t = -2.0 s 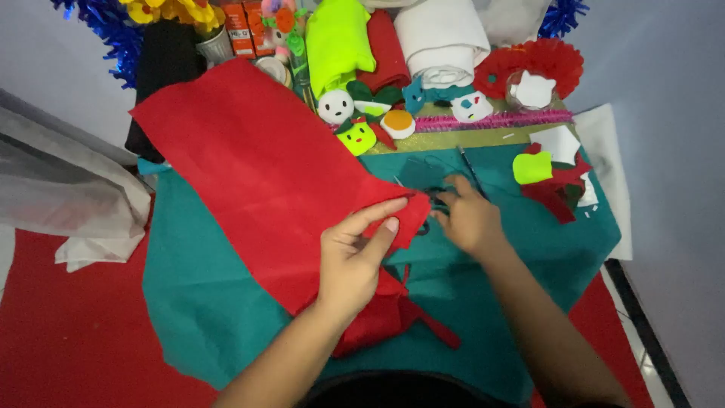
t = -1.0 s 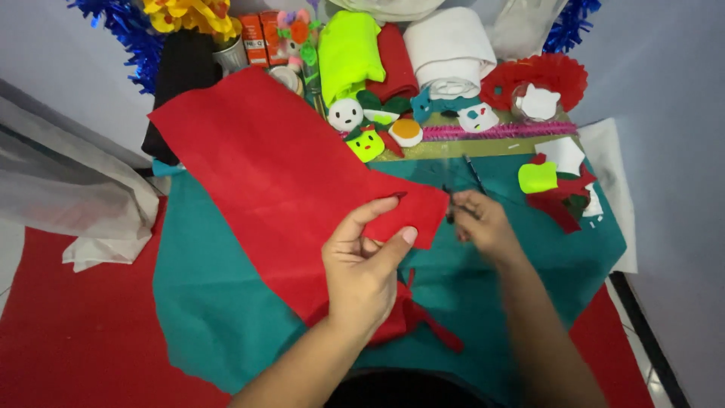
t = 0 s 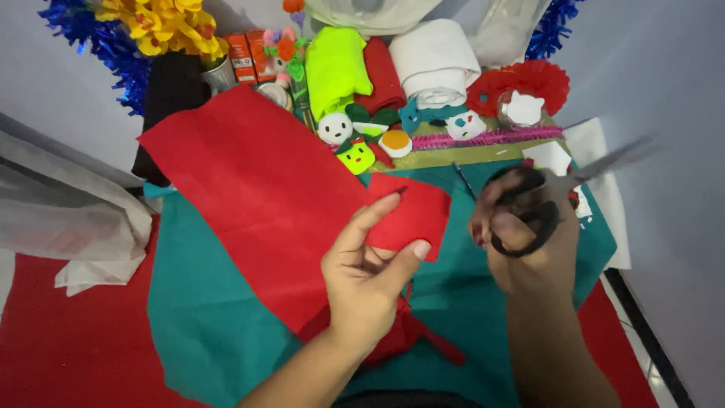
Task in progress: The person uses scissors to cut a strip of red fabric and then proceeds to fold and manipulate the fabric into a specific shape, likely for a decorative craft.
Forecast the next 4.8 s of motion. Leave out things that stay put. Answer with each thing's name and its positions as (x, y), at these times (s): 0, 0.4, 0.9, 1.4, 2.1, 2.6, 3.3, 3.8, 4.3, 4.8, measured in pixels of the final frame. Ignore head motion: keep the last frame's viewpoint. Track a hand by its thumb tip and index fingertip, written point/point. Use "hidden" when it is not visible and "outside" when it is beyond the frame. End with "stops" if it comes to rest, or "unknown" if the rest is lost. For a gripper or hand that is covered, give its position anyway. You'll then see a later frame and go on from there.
black-handled scissors: (549, 193) (497, 221) (499, 222) (517, 207) (527, 201) (534, 185) (536, 239) (548, 261) (567, 286) (563, 306)
small folded red felt piece: (410, 215) (429, 218) (411, 200) (407, 183) (440, 197) (445, 204) (454, 253) (461, 262) (469, 284) (465, 278)
left hand: (425, 246)/(399, 197) (435, 249)/(408, 198) (425, 212)/(418, 196) (420, 204)/(404, 174) (430, 220)/(442, 182) (455, 274)/(439, 167) (453, 249)/(458, 239) (461, 254)/(464, 244) (454, 267)/(467, 254) (453, 279)/(448, 242)
right hand: (497, 212)/(491, 199) (449, 248)/(470, 232) (459, 244)/(470, 221) (496, 218)/(478, 209) (471, 212)/(487, 201) (481, 192)/(518, 216) (474, 242)/(506, 222) (481, 251)/(514, 246) (495, 274)/(544, 260) (496, 278)/(546, 268)

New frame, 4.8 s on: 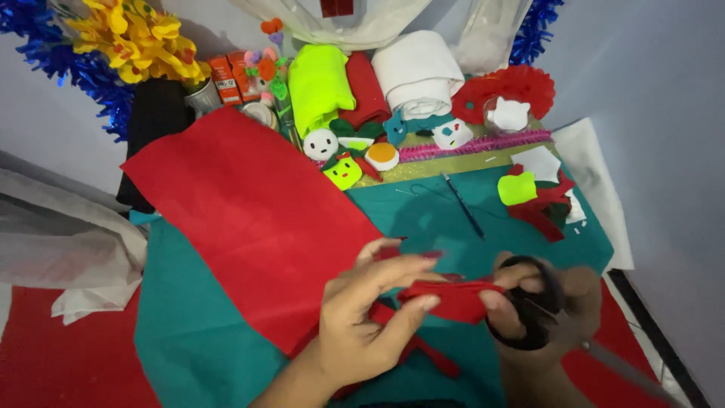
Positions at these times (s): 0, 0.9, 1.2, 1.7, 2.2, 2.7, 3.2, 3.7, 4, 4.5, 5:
black-handled scissors: (555, 323) (555, 307) (544, 330) (534, 332) (531, 340) (524, 342) (524, 340) (532, 332) (533, 305) (462, 249) (483, 228)
small folded red felt piece: (451, 299) (435, 313) (440, 317) (436, 305) (437, 326) (434, 330) (436, 318) (431, 311) (415, 297) (384, 245) (406, 236)
left hand: (435, 302)/(428, 264) (409, 312)/(441, 305) (409, 314)/(433, 316) (409, 305)/(440, 313) (429, 341)/(427, 332) (413, 338)/(428, 332) (411, 325)/(428, 325) (410, 325)/(426, 320) (409, 310)/(409, 285) (386, 258)/(383, 234) (396, 258)/(409, 224)
right hand: (485, 296)/(536, 284) (497, 298)/(518, 284) (483, 334)/(511, 304) (468, 316)/(502, 301) (469, 326)/(502, 310) (453, 327)/(486, 320) (455, 323)/(500, 303) (455, 311)/(503, 303) (463, 300)/(497, 285) (418, 274)/(434, 262) (440, 246)/(456, 247)

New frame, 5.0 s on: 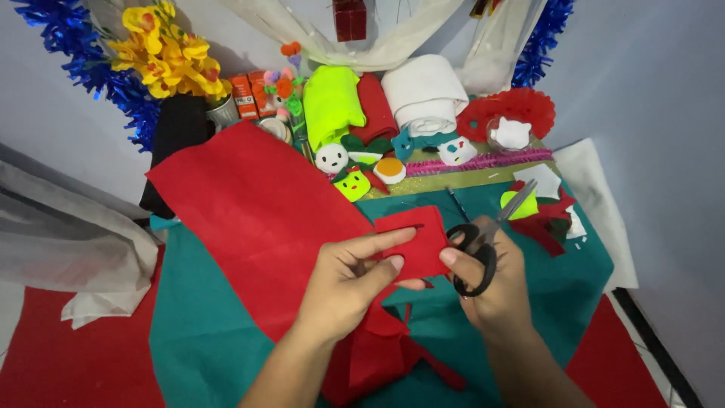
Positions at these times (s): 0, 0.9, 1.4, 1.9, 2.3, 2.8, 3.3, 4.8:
black-handled scissors: (485, 236) (483, 239) (488, 249) (486, 260) (493, 266) (440, 323) (437, 324) (434, 311)
small folded red felt piece: (412, 241) (415, 250) (408, 246) (406, 254) (407, 250) (393, 252) (388, 260) (389, 264)
left hand: (403, 262)/(416, 230) (413, 265)/(411, 234) (414, 273)/(410, 239) (420, 278)/(416, 246) (424, 281)/(415, 246) (412, 271)/(410, 250) (417, 283)/(411, 240) (418, 284)/(405, 238)
right hand: (444, 252)/(460, 253) (437, 249)/(454, 248) (445, 255)/(456, 255) (439, 271)/(456, 267) (440, 275)/(461, 271) (435, 347)/(413, 319) (441, 354)/(435, 350) (432, 345)/(411, 326)

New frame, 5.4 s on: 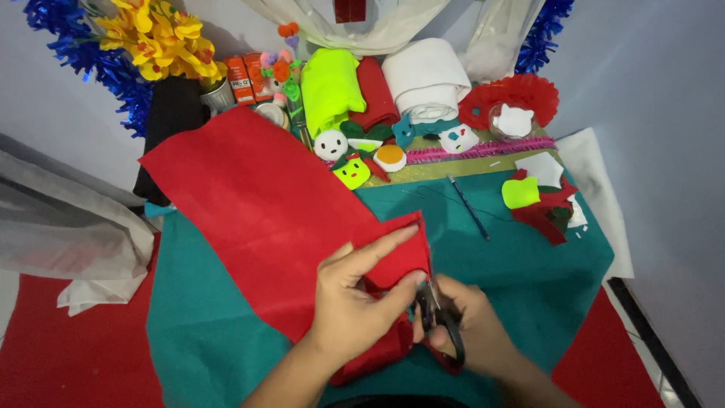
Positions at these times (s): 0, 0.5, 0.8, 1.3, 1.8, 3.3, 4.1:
black-handled scissors: (436, 299) (438, 302) (443, 305) (444, 306) (441, 306) (449, 315) (450, 314)
small folded red felt piece: (393, 250) (395, 255) (399, 259) (402, 263) (401, 264) (405, 274) (406, 274)
left hand: (423, 273)/(412, 227) (428, 277)/(418, 231) (431, 281)/(425, 236) (434, 287)/(427, 240) (425, 276)/(427, 243) stops
right hand: (432, 333)/(419, 320) (434, 336)/(425, 323) (444, 334)/(411, 309) (445, 332)/(416, 320) (437, 331)/(418, 320) (451, 339)/(405, 283) (452, 337)/(406, 279)

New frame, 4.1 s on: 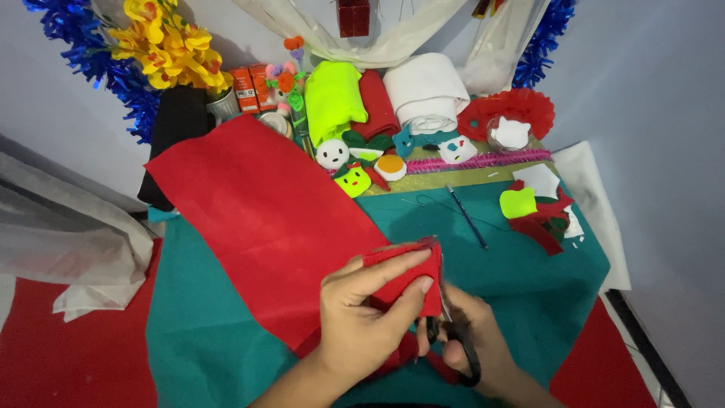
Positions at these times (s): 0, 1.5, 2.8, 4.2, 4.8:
black-handled scissors: (449, 320) (451, 315) (450, 301) (459, 217) (459, 217)
small folded red felt piece: (406, 279) (409, 284) (410, 280) (365, 220) (380, 233)
thin red felt trimming: hidden hidden (454, 243) (415, 289) (483, 229)
left hand: (429, 280)/(428, 250) (426, 280)/(432, 255) (428, 274)/(429, 242) (369, 231)/(355, 195) (379, 255)/(375, 226)
right hand: (451, 341)/(405, 285) (453, 336)/(410, 286) (432, 330)/(425, 315) (430, 294)/(433, 292) (408, 204)/(413, 202)

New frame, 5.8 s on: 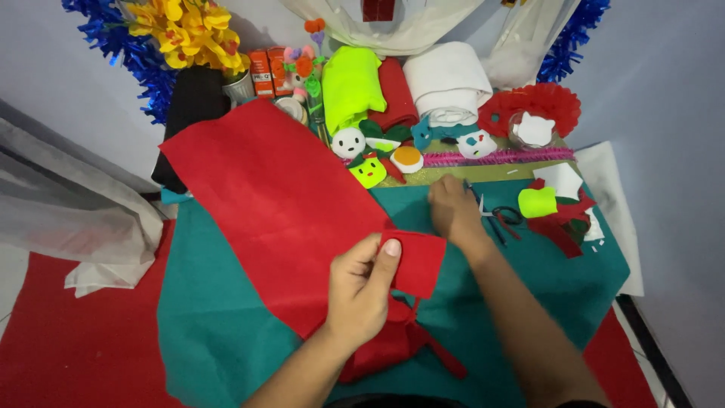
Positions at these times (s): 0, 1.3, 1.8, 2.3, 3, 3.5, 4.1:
small folded red felt piece: (413, 262) (438, 304) (470, 357) (470, 364) (471, 348) (465, 341) (454, 330)
sewing needle with thread: hidden hidden (478, 339) (463, 336) (465, 308) (457, 294) hidden
left hand: (395, 244)/(399, 271) (427, 298)/(443, 285) (458, 344)/(466, 330) (461, 345)/(456, 340) (462, 321)/(458, 322) (462, 299)/(432, 321) (448, 292)/(426, 312)

